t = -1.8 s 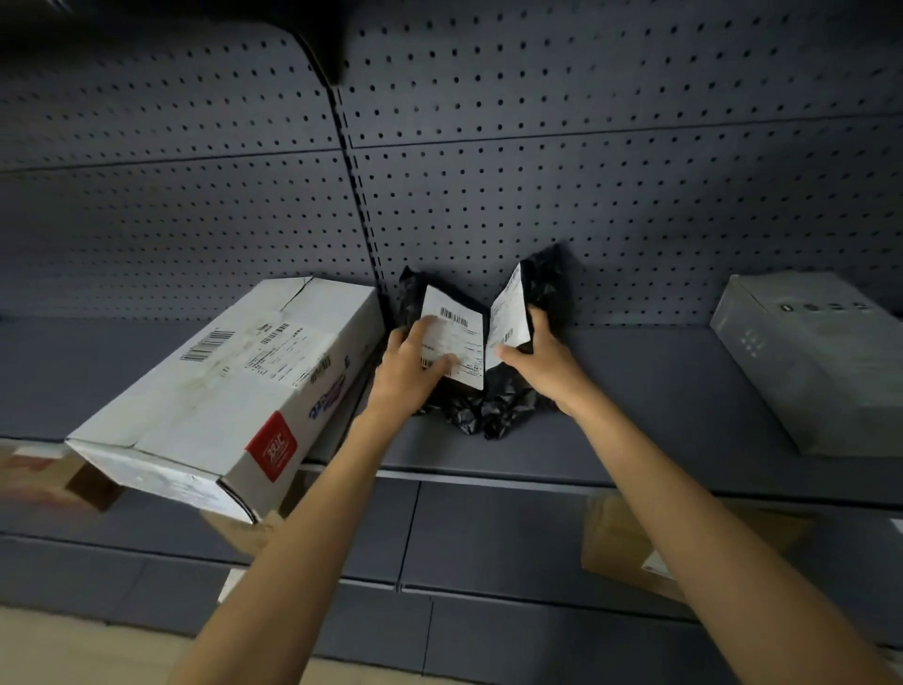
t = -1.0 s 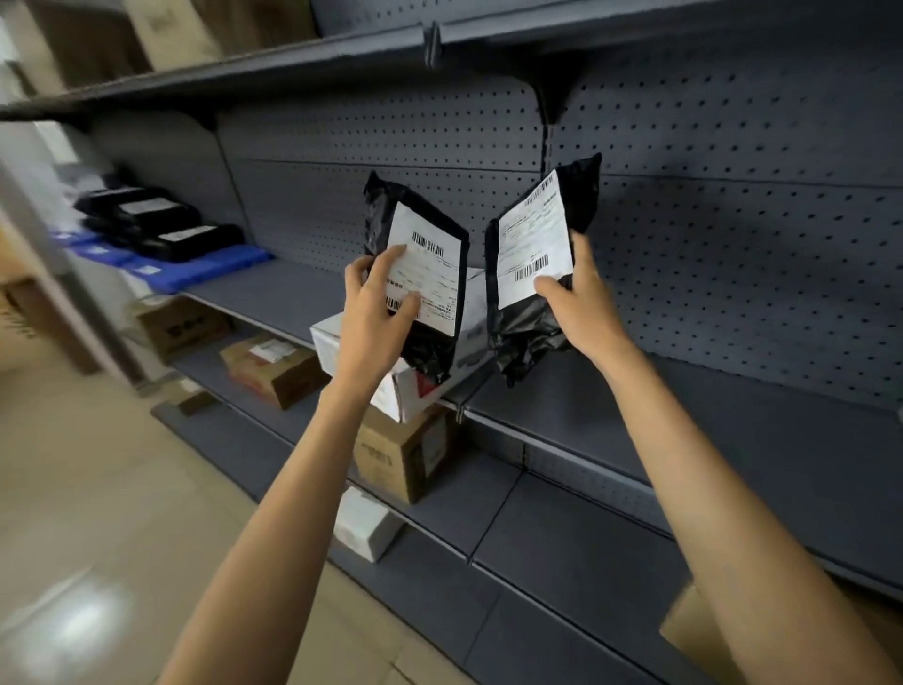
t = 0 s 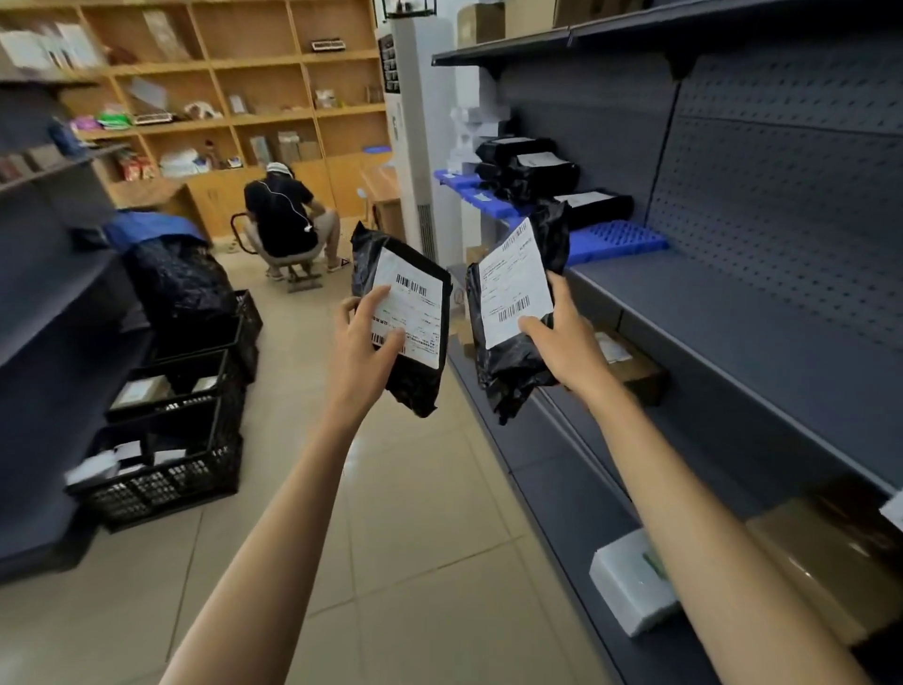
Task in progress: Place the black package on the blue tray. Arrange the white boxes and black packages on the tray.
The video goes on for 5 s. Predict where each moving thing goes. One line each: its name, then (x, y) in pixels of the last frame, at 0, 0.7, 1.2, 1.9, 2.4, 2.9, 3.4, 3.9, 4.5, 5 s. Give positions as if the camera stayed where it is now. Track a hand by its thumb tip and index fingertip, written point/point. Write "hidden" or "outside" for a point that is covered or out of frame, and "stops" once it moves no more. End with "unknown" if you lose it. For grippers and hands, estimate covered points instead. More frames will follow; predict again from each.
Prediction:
black package with white label: (404, 316) (476, 178) (564, 151) (569, 173) (566, 170) (568, 174) hidden hidden hidden hidden
black package with white label: (516, 308) (537, 174) (607, 156) (594, 205) (589, 207) (594, 211) hidden hidden hidden hidden
left hand: (397, 329)/(385, 287) (473, 185)/(466, 161) (565, 162)/(570, 143) (580, 176)/(588, 170) (585, 180)/(595, 169) (642, 249)/(665, 243) (706, 506)/(760, 525) outside unknown
right hand: (527, 319)/(538, 270) (542, 179)/(550, 154) (614, 165)/(637, 145) (607, 217)/(630, 216) (610, 224)/(629, 229) (660, 286)/(678, 290) (734, 598)/(783, 634) outside unknown

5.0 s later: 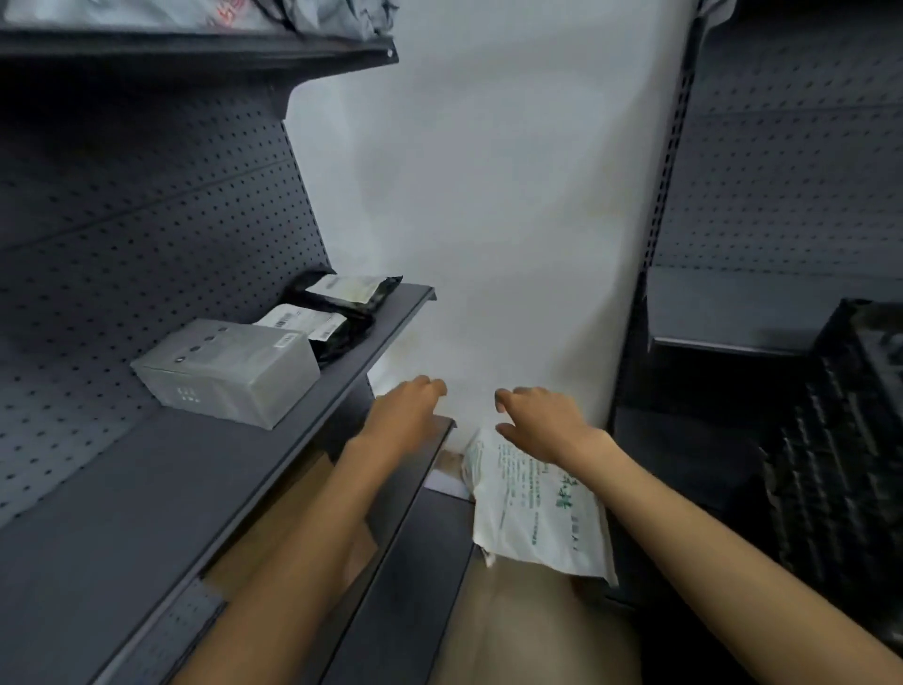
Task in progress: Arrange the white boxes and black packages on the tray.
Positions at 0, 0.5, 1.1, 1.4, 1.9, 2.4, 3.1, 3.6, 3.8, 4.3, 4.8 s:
black package with white label: (313, 329) (313, 329) (313, 329) (313, 329) (322, 313) (335, 294) (115, 354) hidden hidden hidden hidden
black package with yellowish label: (346, 291) (346, 291) (346, 291) (346, 291) (350, 283) (360, 263) (184, 277) outside hidden hidden hidden
left hand: (440, 415)/(443, 387) (404, 318)/(398, 297) (345, 303)/(326, 291) (312, 320)/(272, 311) (316, 307)/(295, 311) (323, 285)/(290, 276) (65, 343)/outside unknown
right hand: (496, 417)/(503, 400) (436, 306)/(439, 296) (371, 274)/(373, 262) (361, 285)/(368, 283) (360, 282)/(365, 275) (372, 258)/(373, 249) (207, 264)/(198, 250) outside unknown

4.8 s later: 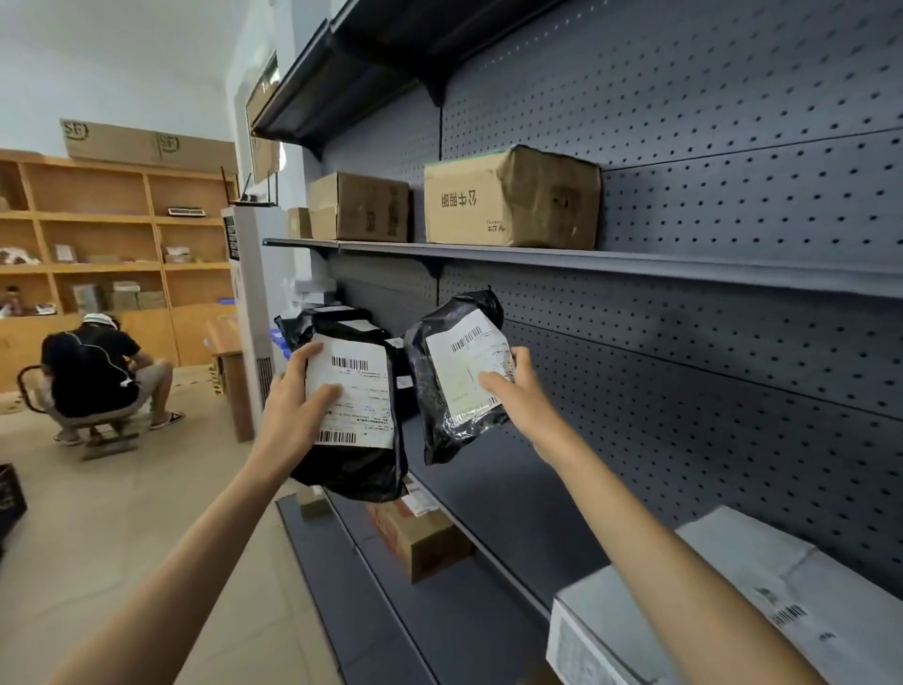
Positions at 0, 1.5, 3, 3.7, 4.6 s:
black package with white label: (350, 410) (311, 320) (391, 353) (376, 347) (385, 344)
black package with yellowish label: (461, 374) (354, 305) (390, 361) (378, 351) (392, 366)
left hand: (338, 385)/(324, 344) (304, 307)/(306, 294) (385, 327)/(393, 322) (349, 372)/(366, 331) (355, 348)/(370, 337)
right hand: (479, 373)/(493, 362) (363, 306)/(373, 304) (389, 345)/(414, 335) (350, 370)/(368, 331) (380, 362)/(398, 352)

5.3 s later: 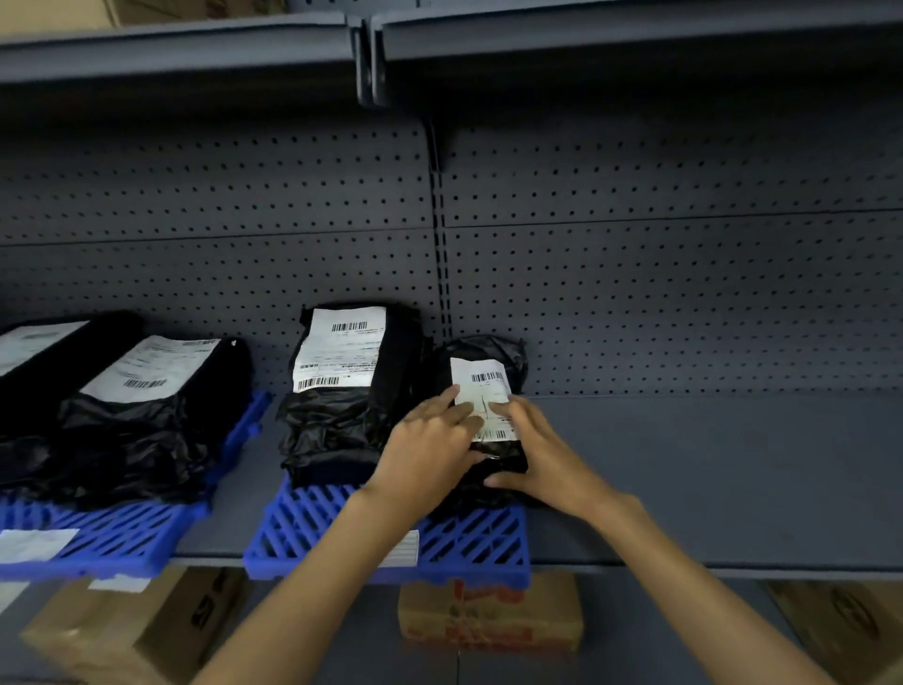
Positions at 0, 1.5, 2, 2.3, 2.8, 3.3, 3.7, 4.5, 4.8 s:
black package with yellowish label: (480, 403) (446, 408) stops
boxy black package with white label: (42, 360) (42, 360) (42, 360) (42, 360) (42, 360) (31, 373) (40, 374) (57, 365) (64, 361)
left hand: (473, 464)/(475, 423) (188, 403)/(197, 366) outside outside outside outside outside outside outside
right hand: (482, 481)/(489, 403) (242, 383)/(242, 363) outside/(11, 399) (31, 394)/(47, 368) (22, 374)/(39, 350) outside outside (2, 443)/outside (8, 436)/outside

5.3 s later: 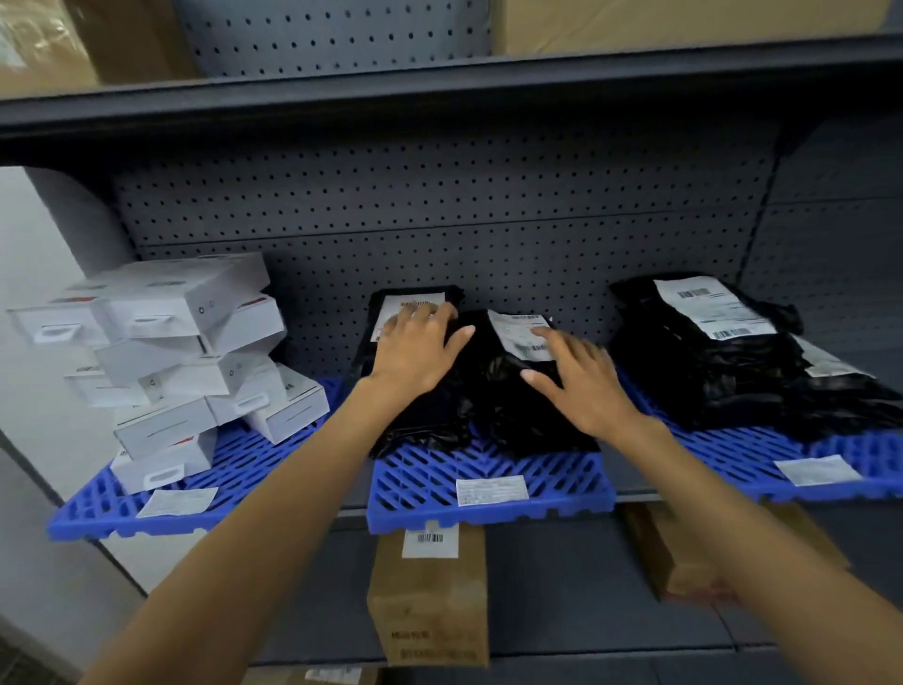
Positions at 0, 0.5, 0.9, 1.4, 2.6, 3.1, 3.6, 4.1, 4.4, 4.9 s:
crinkled black package with white label: (525, 360) (503, 360) (503, 363) (493, 360) (492, 346) stops
stack of white boxes: (176, 364) (176, 364) (176, 364) (176, 364) (176, 364) (179, 361) (183, 361) (203, 360) (198, 361) (178, 365)
left hand: (469, 328)/(447, 317) (465, 339)/(450, 319) (466, 339)/(443, 327) (494, 416)/(465, 354) (79, 396)/(63, 331) (52, 358)/(52, 287) (86, 345)/(68, 290) (140, 339)/(102, 288) (106, 349)/(95, 288) (81, 363)/(49, 299)
right hand: (526, 370)/(538, 330) (514, 401)/(509, 350) (534, 431)/(530, 350) (503, 430)/(526, 347) (262, 337)/(257, 294) (182, 330)/(167, 275) (226, 317)/(178, 271) (222, 321)/(205, 273) (215, 321)/(199, 271) (178, 334)/(186, 278)

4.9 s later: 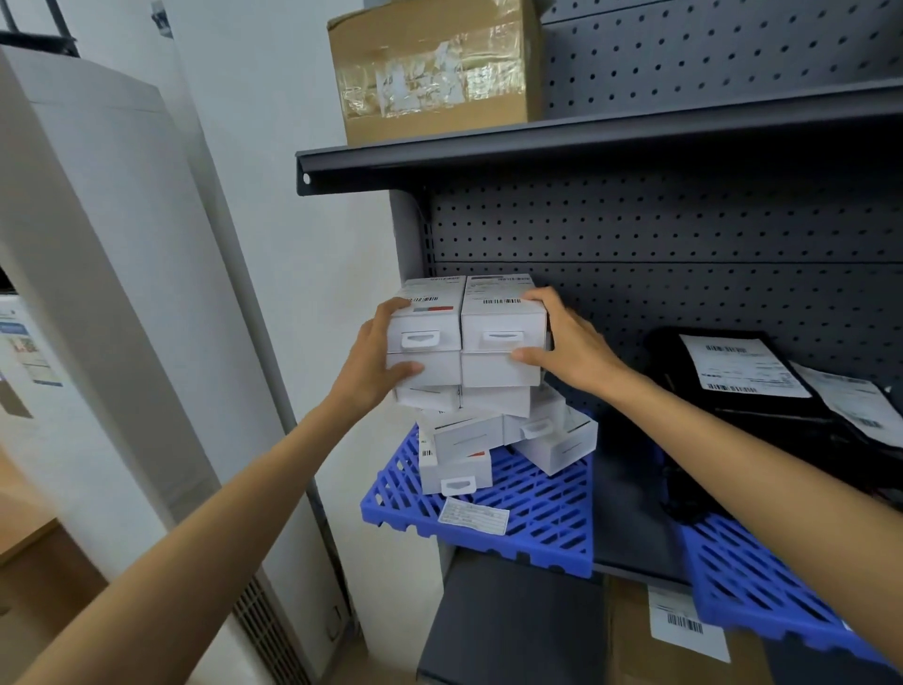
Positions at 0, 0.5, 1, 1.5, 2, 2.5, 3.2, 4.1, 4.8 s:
stack of white boxes: (473, 379) (466, 376) (466, 375) (490, 380) (500, 378) (497, 378) (489, 378) (490, 381) (503, 385)
left hand: (418, 367)/(407, 306) (414, 352)/(409, 297) (428, 377)/(400, 345) (443, 397)/(425, 365) (453, 394)/(426, 376) (475, 387)/(419, 366) (469, 396)/(427, 381) (461, 454)/(419, 409) (452, 449)/(413, 402)
right hand: (511, 353)/(523, 298) (495, 350)/(519, 302) (498, 385)/(546, 331) (537, 377)/(550, 354) (553, 371)/(551, 363) (542, 371)/(543, 360) (540, 370)/(545, 351) (559, 433)/(562, 410) (542, 456)/(541, 435)

